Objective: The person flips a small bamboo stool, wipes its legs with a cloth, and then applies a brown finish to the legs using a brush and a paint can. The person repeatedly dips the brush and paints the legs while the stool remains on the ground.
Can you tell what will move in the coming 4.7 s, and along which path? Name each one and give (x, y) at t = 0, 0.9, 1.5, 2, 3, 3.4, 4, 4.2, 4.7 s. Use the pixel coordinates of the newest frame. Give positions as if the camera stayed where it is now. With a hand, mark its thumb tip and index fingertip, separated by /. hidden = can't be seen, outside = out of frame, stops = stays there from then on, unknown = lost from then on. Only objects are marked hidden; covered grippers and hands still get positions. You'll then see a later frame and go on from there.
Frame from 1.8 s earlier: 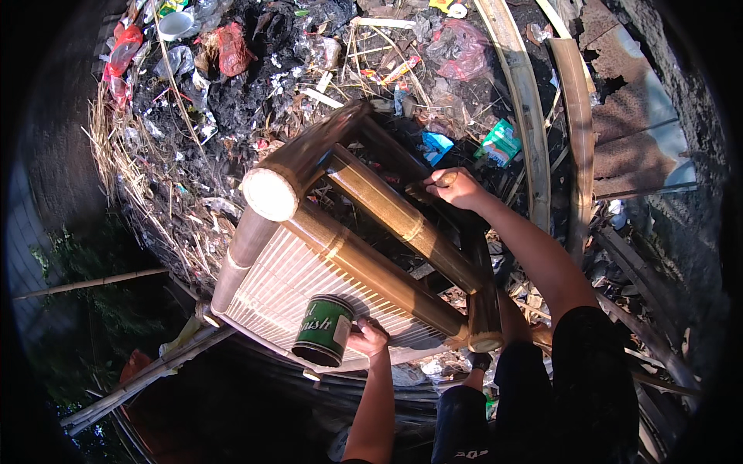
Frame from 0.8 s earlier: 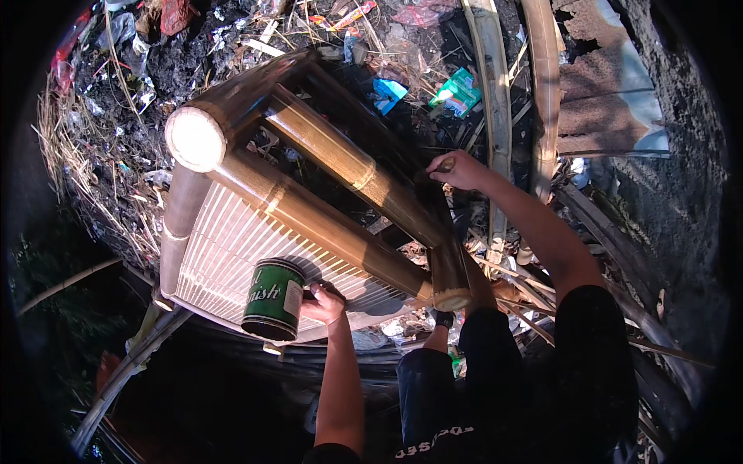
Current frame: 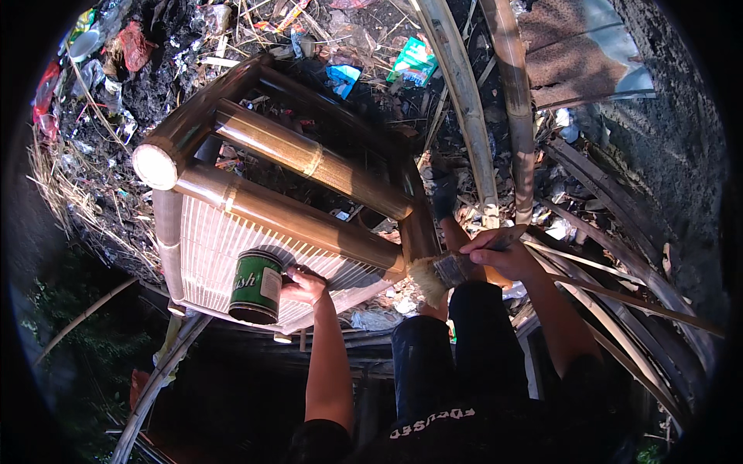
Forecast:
green varnish can: (257, 287) (257, 282) (263, 263) (275, 317) (340, 429) (348, 429) (325, 420) (308, 413) (283, 393)
wooden-handled paintbrush: (461, 263) (280, 89) (467, 174) (340, 403) outside outside (354, 435) (368, 401) (317, 312)
left hand: (289, 264)/(265, 282) (291, 260)/(266, 273) (301, 251)/(279, 253) (304, 318)/(253, 318) (363, 429)/(324, 429) (367, 429)/(329, 428) (347, 425)/(318, 417) (326, 416)/(301, 411) (299, 394)/(279, 391)
right hand: (470, 245)/(463, 239) (288, 82)/(289, 84) (464, 166)/(466, 166) (335, 409)/(335, 396) outside outside (357, 442)/(353, 436) (373, 409)/(366, 397) (317, 317)/(316, 310)

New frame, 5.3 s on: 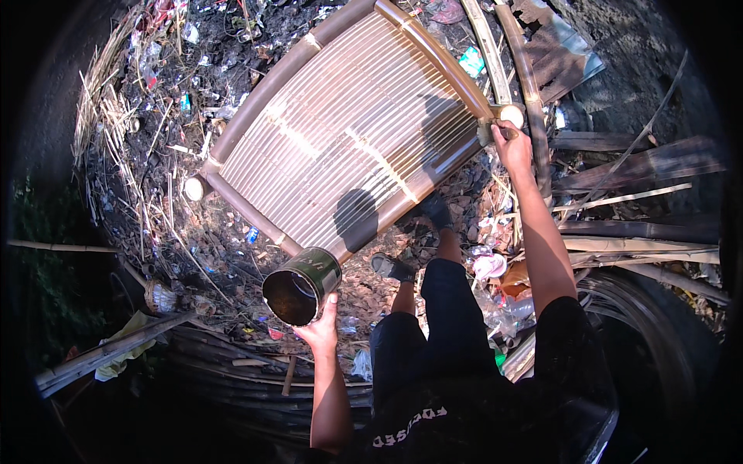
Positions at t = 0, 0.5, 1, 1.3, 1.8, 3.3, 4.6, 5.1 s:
green varnish can: (301, 288) (294, 295) (280, 316) (275, 334) (281, 341) (278, 336) (256, 312) (250, 321)
wooden-handled paintbrush: (495, 133) (375, 238) (334, 270) (338, 245) (295, 251) (237, 192) (214, 153) (222, 157)
left hand: (332, 295)/(299, 285) (324, 302)/(289, 296) (312, 319)/(275, 315) (302, 335)/(271, 333) (307, 344)/(276, 344) (294, 330)/(277, 337) (275, 307)/(250, 316) (267, 317)/(247, 321)
right hand: (485, 134)/(488, 131) (382, 231)/(382, 224) (339, 270)/(336, 261) (335, 250)/(333, 241) (297, 256)/(293, 250) (226, 189)/(229, 182) (209, 153)/(214, 145) (217, 159)/(223, 155)

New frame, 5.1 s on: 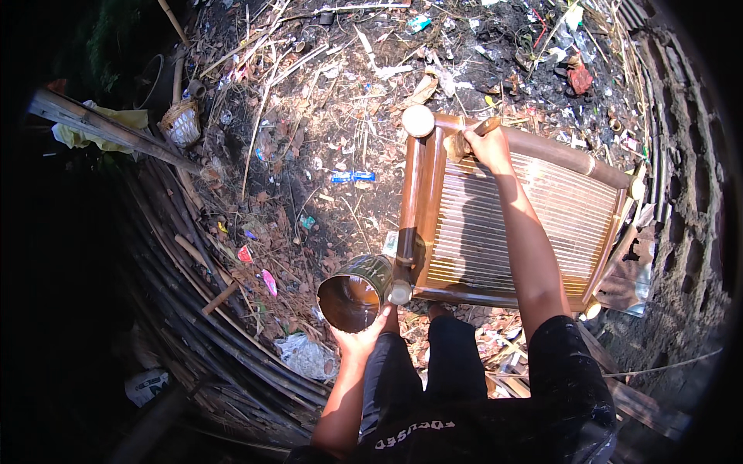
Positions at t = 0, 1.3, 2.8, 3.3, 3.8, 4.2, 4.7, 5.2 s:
green varnish can: (355, 295) (327, 305) (316, 308) (322, 308) (318, 309) (296, 308) (291, 297) (291, 295)
wooden-handled paintbrush: (470, 136) (430, 228) (402, 302) (414, 306) (408, 248) (412, 185) (411, 159) (417, 164)
left hand: (388, 311)/(345, 289) (353, 318)/(322, 302) (343, 318)/(316, 305) (347, 316)/(322, 304) (344, 319)/(315, 306) (321, 318)/(296, 307) (316, 306)/(287, 294) (315, 303)/(287, 291)
right hand: (467, 132)/(469, 134) (429, 227)/(431, 219) (400, 313)/(395, 301) (412, 312)/(413, 301) (408, 259)/(407, 254) (414, 200)/(409, 189) (413, 166)/(411, 163) (414, 172)/(412, 167)

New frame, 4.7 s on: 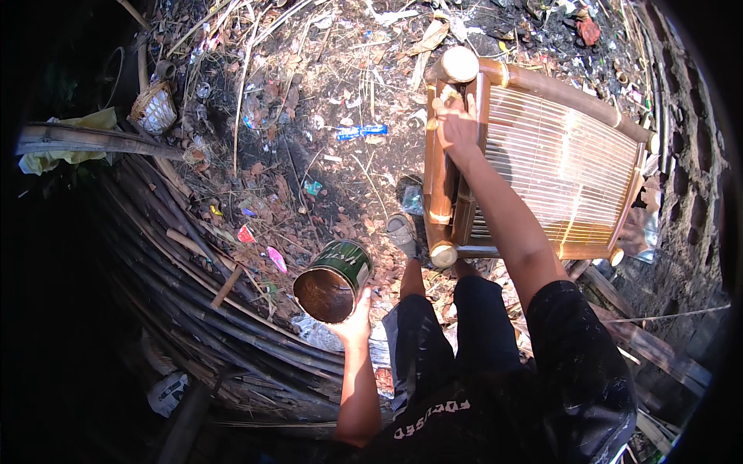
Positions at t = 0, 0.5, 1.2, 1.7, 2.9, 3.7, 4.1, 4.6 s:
green varnish can: (332, 283) (331, 280) (342, 280) (349, 280) (476, 287) (555, 326) (552, 325) (566, 335)
wooden-handled paintbrush: (443, 107) (452, 112) (435, 199) (445, 221) (549, 263) (599, 274) (602, 272) (565, 293)
left hand: (365, 288)/(325, 280) (364, 285)/(325, 276) (375, 289)/(338, 278) (382, 288)/(340, 277) (494, 302)/(472, 283) (558, 336)/(554, 318) (551, 336)/(551, 319) (560, 347)/(566, 330)
right hand: (447, 115)/(443, 111) (449, 121)/(447, 116) (434, 207)/(430, 199) (449, 230)/(447, 224) (551, 266)/(554, 263) (597, 277)/(601, 274) (604, 272)/(605, 272) (571, 289)/(568, 288)

